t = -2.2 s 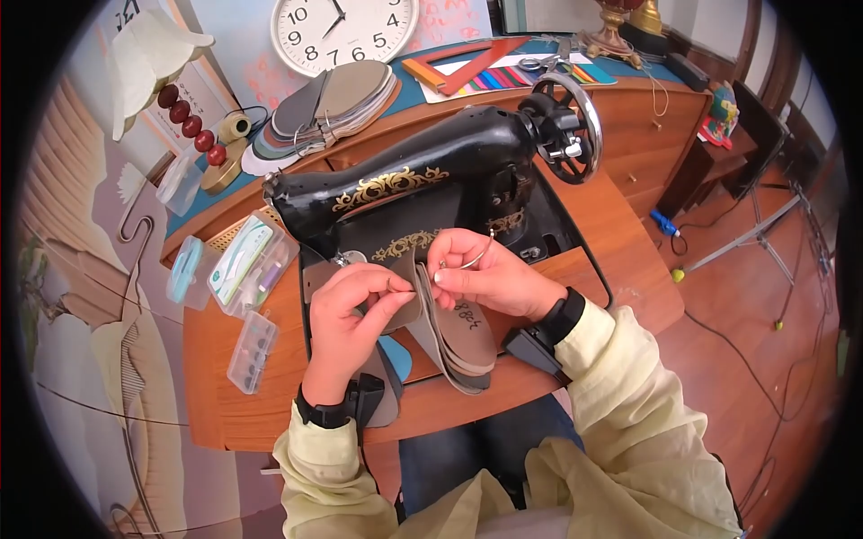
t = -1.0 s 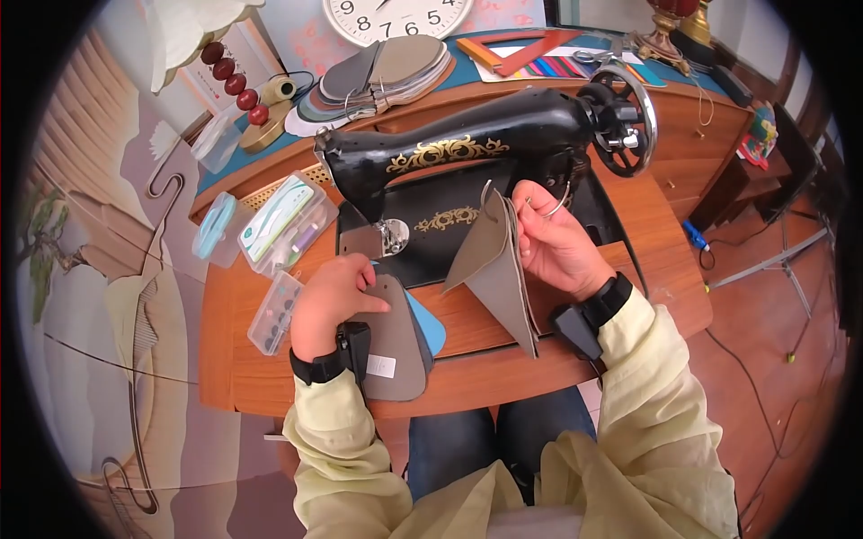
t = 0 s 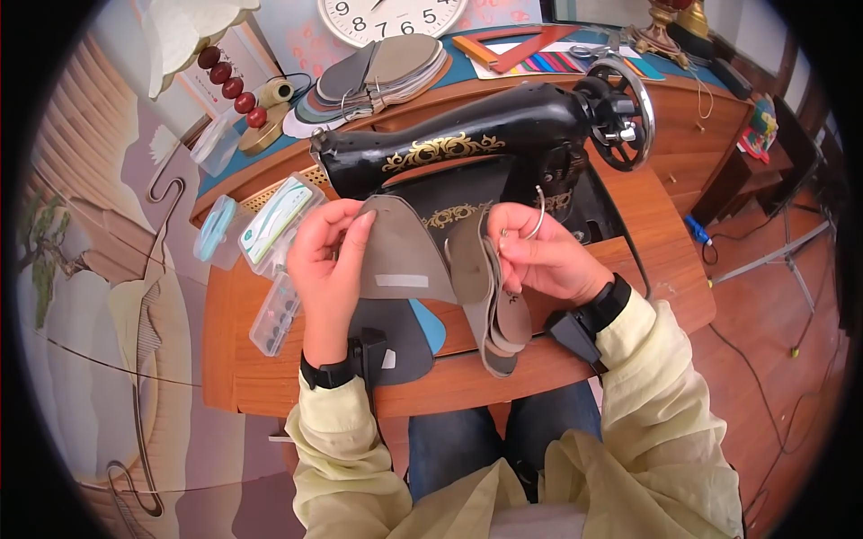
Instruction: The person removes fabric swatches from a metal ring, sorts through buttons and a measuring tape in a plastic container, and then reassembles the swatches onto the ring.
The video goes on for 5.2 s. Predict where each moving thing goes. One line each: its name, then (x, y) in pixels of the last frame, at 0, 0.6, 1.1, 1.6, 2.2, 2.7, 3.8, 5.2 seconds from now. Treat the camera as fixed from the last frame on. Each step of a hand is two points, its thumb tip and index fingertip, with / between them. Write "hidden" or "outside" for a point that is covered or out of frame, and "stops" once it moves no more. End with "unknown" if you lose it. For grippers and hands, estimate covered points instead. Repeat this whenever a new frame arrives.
metal ring with bunch of fabric swatches: (488, 286) (492, 295) (520, 255) (497, 273) (498, 271) (501, 271) (475, 304) (481, 297)
taupe fabric swatch: (399, 256) (428, 269) (489, 269) (482, 280) (487, 273) (491, 273) hidden hidden
dark grey fabric swatch: (395, 342) (395, 342) (395, 342) (395, 342) (394, 333) (393, 326) (407, 280) (439, 290)
left hand: (370, 220)/(363, 209) (423, 268)/(428, 251) (384, 243)/(389, 238) (466, 304)/(465, 233) (379, 303)/(361, 267) (367, 268)/(359, 260) (405, 247)/(406, 240) (411, 235)/(403, 215)
right hand: (506, 241)/(502, 244) (495, 234)/(491, 239) (549, 196)/(539, 198) (528, 211)/(515, 213) (527, 210)/(521, 218) (531, 206)/(524, 213) (485, 253)/(477, 256) (487, 241)/(485, 244)

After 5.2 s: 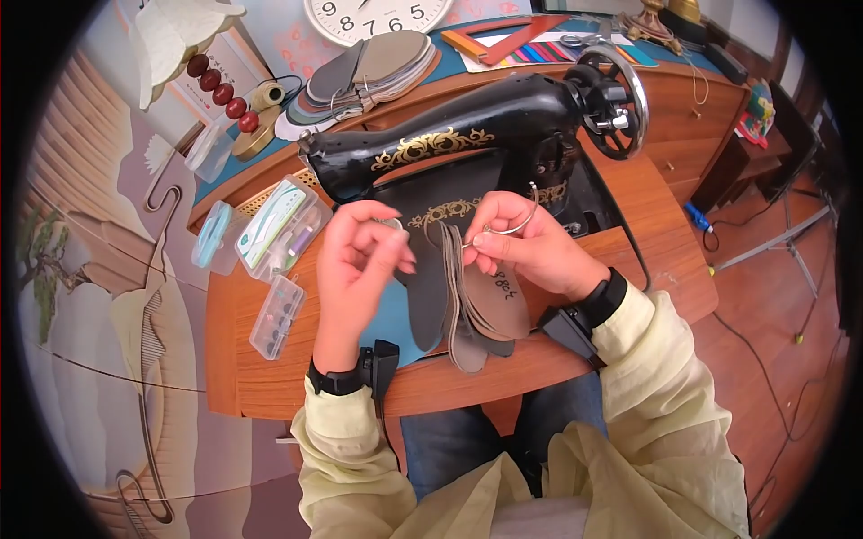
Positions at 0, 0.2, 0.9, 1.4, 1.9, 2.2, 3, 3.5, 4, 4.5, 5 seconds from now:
metal ring with bunch of fabric swatches: (475, 294) (482, 280) (485, 279) (482, 294) (464, 297) (465, 299) (467, 300) (467, 301) (467, 295) (471, 282) (448, 296)
dark grey fabric swatch: (426, 290) (457, 277) (465, 279) (456, 289) (432, 290) (435, 288) (435, 299) (435, 299) hidden hidden hidden
blue fabric swatch: (392, 326) (392, 326) (396, 323) (419, 251) (370, 252) (333, 295) (404, 256) (402, 256) (418, 274) (436, 287) (387, 305)
left hand: (401, 234)/(393, 214) (380, 241)/(363, 233) (382, 291)/(357, 275) (389, 240)/(384, 219) (340, 226)/(349, 211) (316, 231)/(336, 222) (396, 249)/(407, 229) (403, 260)/(403, 246) (422, 288)/(428, 263) (434, 279)/(434, 245) (409, 250)/(414, 250)
right hand: (478, 237)/(477, 240) (494, 223)/(492, 226) (504, 222)/(502, 224) (495, 236)/(492, 239) (483, 251)/(480, 256) (485, 250)/(484, 254) (482, 251)/(478, 256) (483, 246)/(479, 249) (483, 239)/(482, 242) (493, 226)/(490, 228) (495, 226)/(456, 229)

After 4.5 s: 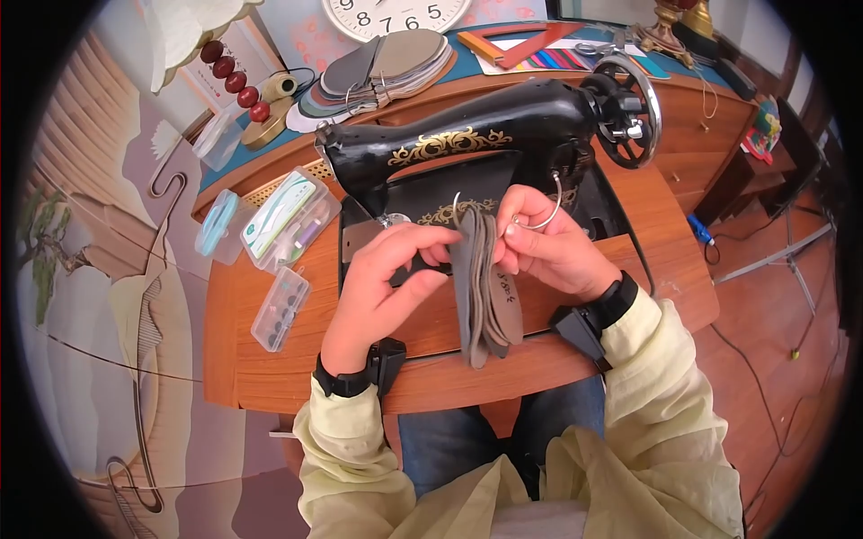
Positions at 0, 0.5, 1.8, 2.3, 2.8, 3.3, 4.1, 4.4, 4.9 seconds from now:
metal ring with bunch of fabric swatches: (485, 280) (465, 293) (462, 322) (458, 317) (477, 304) (474, 265) (474, 284) stops
blue fabric swatch: (464, 280) (428, 295) hidden hidden hidden hidden hidden hidden hidden
small clear compartment box: (280, 309) (280, 309) (280, 309) (280, 309) (280, 309) (270, 320) (425, 277) (455, 227) (455, 243)
left hand: (449, 276)/(450, 243) (425, 246)/(429, 246) (449, 282)/(453, 285) (415, 273)/(428, 283) (345, 247)/(365, 263) (326, 310)/(297, 275) (410, 337)/(373, 275) (442, 287)/(405, 219) (436, 294)/(401, 201)
right hand: (510, 226)/(506, 228) (512, 226)/(473, 228) (494, 237)/(496, 261) (476, 312)/(449, 219) (499, 311)/(464, 271) (504, 250)/(502, 208) (444, 330)/(419, 249) (480, 262)/(502, 203) (482, 277)/(474, 210)

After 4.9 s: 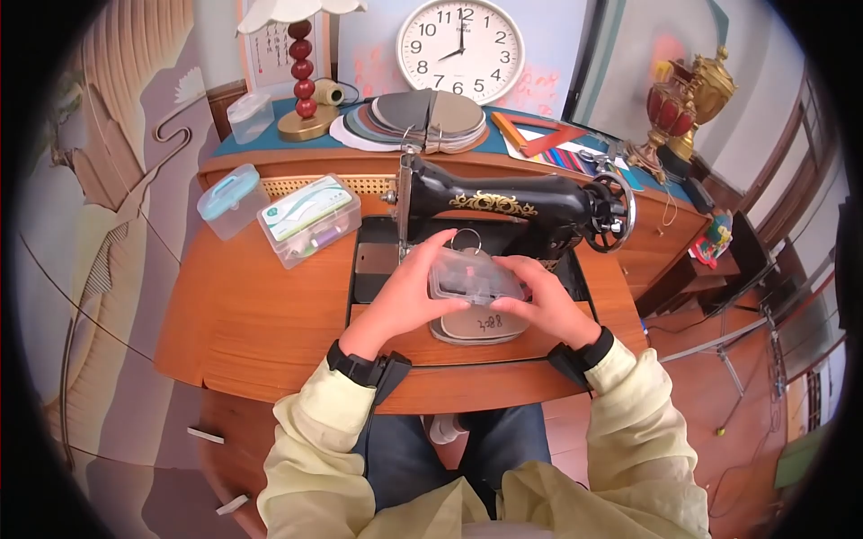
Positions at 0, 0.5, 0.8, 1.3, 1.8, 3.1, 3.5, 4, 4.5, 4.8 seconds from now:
metal ring with bunch of fabric swatches: (479, 310) (479, 310) (479, 310) (484, 311) (483, 270) stops
small clear compartment box: (475, 278) (475, 277) (479, 277) (510, 294) (530, 311) (482, 345) (489, 314) (483, 273) (472, 265) (476, 266)
left hand: (464, 310)/(457, 233) (450, 296)/(460, 218) (449, 297)/(465, 220) (464, 340)/(471, 260) (459, 317)/(470, 286) (428, 324)/(452, 309) (436, 308)/(444, 287) (378, 263)/(369, 252) (308, 245)/(283, 189) (307, 254)/(287, 206)
right hand: (498, 305)/(500, 256) (520, 272)/(509, 253) (517, 267)/(506, 258) (543, 286)/(540, 279) (561, 307)/(566, 303) (517, 347)/(527, 334) (530, 308)/(539, 294) (520, 270)/(520, 269) (524, 279)/(520, 273) (521, 283)/(518, 280)

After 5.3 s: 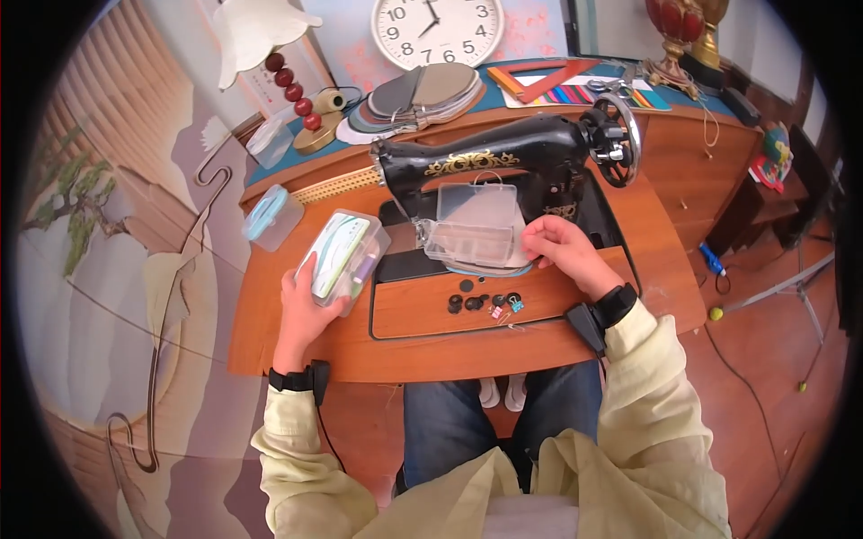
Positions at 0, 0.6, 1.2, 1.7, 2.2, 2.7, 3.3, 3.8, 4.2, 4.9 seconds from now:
large clear box with labelled lid: (345, 261) (356, 284) (338, 264) (335, 253) (353, 248) (355, 252) (353, 259) (346, 248) (317, 242) (347, 251)
left hand: (344, 301)/(312, 255) (367, 328)/(322, 287) (350, 314)/(285, 267) (334, 303)/(283, 264) (322, 288)/(330, 277) (318, 288)/(340, 283) (315, 293)/(328, 294) (310, 286)/(309, 279) (321, 287)/(257, 241) (330, 296)/(325, 273)
right hand: (526, 239)/(526, 238) (366, 280)/(382, 297) (348, 243)/(368, 260) (344, 230)/(362, 253) (364, 231)/(380, 257) (374, 240)/(395, 270) (371, 261)/(381, 290) (369, 259)/(377, 285) (427, 249)/(428, 263) (487, 258)/(486, 247)

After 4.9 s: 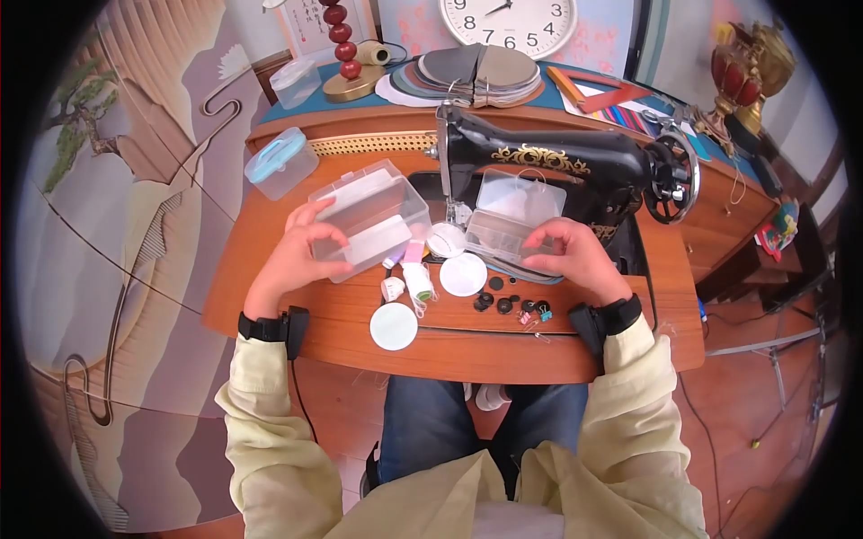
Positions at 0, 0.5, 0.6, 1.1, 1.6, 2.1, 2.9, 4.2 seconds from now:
large clear box with labelled lid: (368, 218) (354, 214) stops
black button: hidden hidden hidden hidden (503, 301) (503, 301) (505, 301) (524, 247)
left hand: (344, 266)/(342, 238) (329, 267)/(326, 254) (333, 263)/(327, 251) (420, 224)/(428, 211) (412, 230)/(410, 219) (486, 273)/(490, 259) (476, 302)/(484, 288) (483, 247)/(487, 239)
right hand: (532, 262)/(533, 249) (550, 265)/(554, 261) (547, 261)/(556, 258) (548, 237)/(559, 244) (536, 267)/(541, 259) (528, 276)/(526, 269) (526, 307)/(517, 289) (525, 252)/(524, 237)

